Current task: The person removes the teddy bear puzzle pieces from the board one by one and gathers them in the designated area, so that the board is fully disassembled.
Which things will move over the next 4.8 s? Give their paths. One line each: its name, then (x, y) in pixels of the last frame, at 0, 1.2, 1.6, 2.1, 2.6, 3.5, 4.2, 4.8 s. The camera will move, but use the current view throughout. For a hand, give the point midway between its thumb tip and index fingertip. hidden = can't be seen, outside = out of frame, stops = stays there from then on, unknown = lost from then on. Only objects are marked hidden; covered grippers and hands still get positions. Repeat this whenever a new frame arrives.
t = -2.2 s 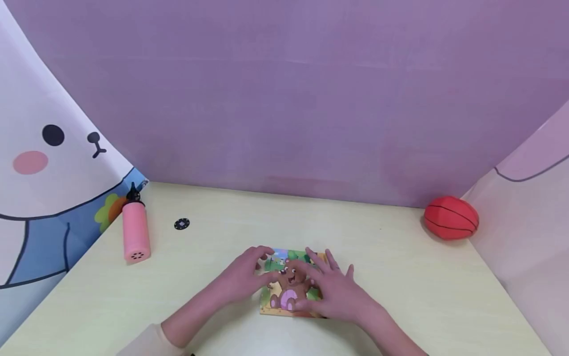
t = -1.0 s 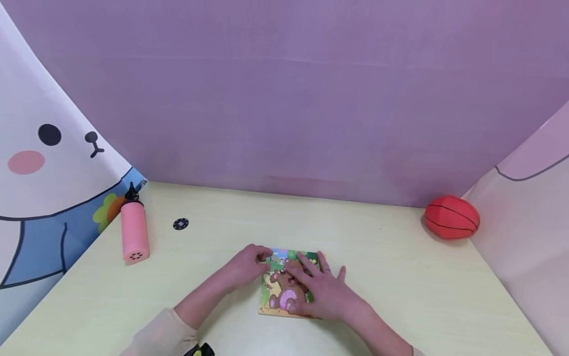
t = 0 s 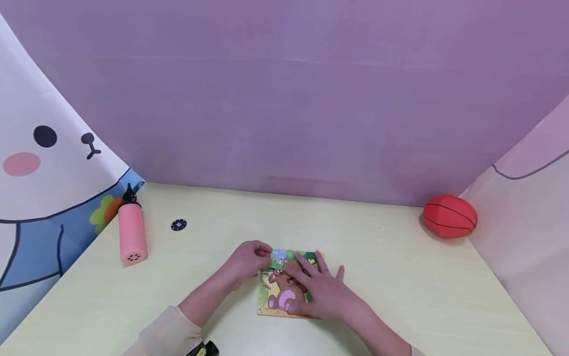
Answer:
blue sky corner puzzle piece: (276, 258) (276, 258) (274, 256) (273, 256) (263, 254) (230, 254) (205, 256) (195, 258)
left hand: (270, 258) (271, 260) (269, 257) (267, 254) (255, 251) (220, 251) (196, 253) (186, 254)

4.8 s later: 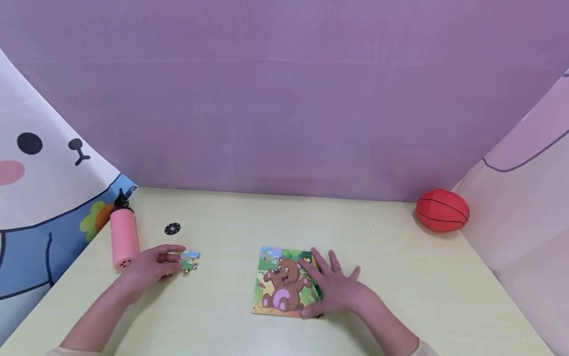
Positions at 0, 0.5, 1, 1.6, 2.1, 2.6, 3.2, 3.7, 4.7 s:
left hand: (181, 258) (181, 258) (179, 256) (179, 253) (211, 251) (246, 256) (269, 261) (276, 265) (278, 265)

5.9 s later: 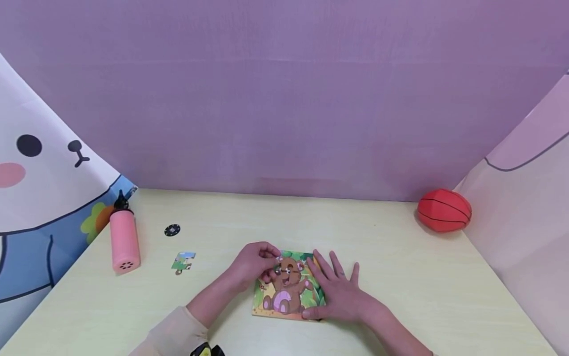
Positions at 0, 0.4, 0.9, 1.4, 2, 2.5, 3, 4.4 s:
bear forehead puzzle piece: (290, 261) (283, 261) (263, 261) (244, 262) (228, 261) (217, 260) (211, 260) hidden
left hand: (278, 260) (271, 260) (250, 261) (230, 263) (214, 262) (203, 261) (197, 259) (233, 258)

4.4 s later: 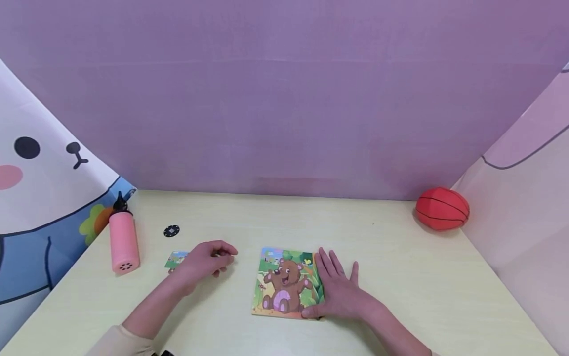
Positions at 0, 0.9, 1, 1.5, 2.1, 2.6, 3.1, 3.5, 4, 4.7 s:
green and orange corner puzzle piece: (309, 261) (309, 261) (309, 261) (309, 261) (308, 262) (307, 262) (308, 262) (307, 262) (306, 262) (297, 260)
left hand: (232, 258) (280, 268) (283, 268) (294, 269) (298, 267) (296, 265) (301, 264) (301, 263) (298, 261) (288, 257)

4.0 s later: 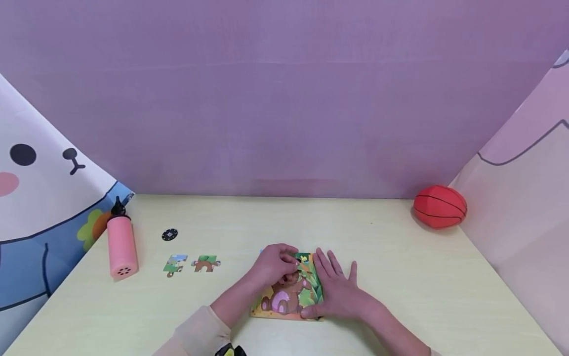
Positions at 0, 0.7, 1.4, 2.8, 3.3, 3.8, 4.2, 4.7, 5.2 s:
green and orange corner puzzle piece: (304, 262) (295, 260) (267, 259) (241, 266) (238, 265) stops
left hand: (297, 262) (287, 258) (257, 257) (232, 265) (229, 263) (235, 263) (255, 275) (262, 282) (263, 285)

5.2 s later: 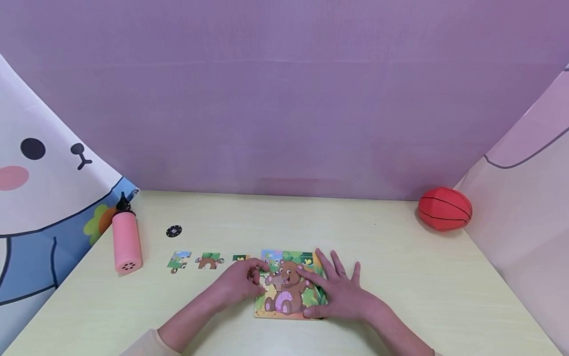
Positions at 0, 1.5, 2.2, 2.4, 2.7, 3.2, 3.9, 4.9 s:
bear paw puzzle piece: (270, 280) (270, 280) (270, 280) (270, 280) (270, 280) (270, 280) (271, 280) (235, 278)
left hand: (266, 284) (270, 284) (270, 284) (269, 283) (268, 283) (268, 286) (269, 274) (228, 271)

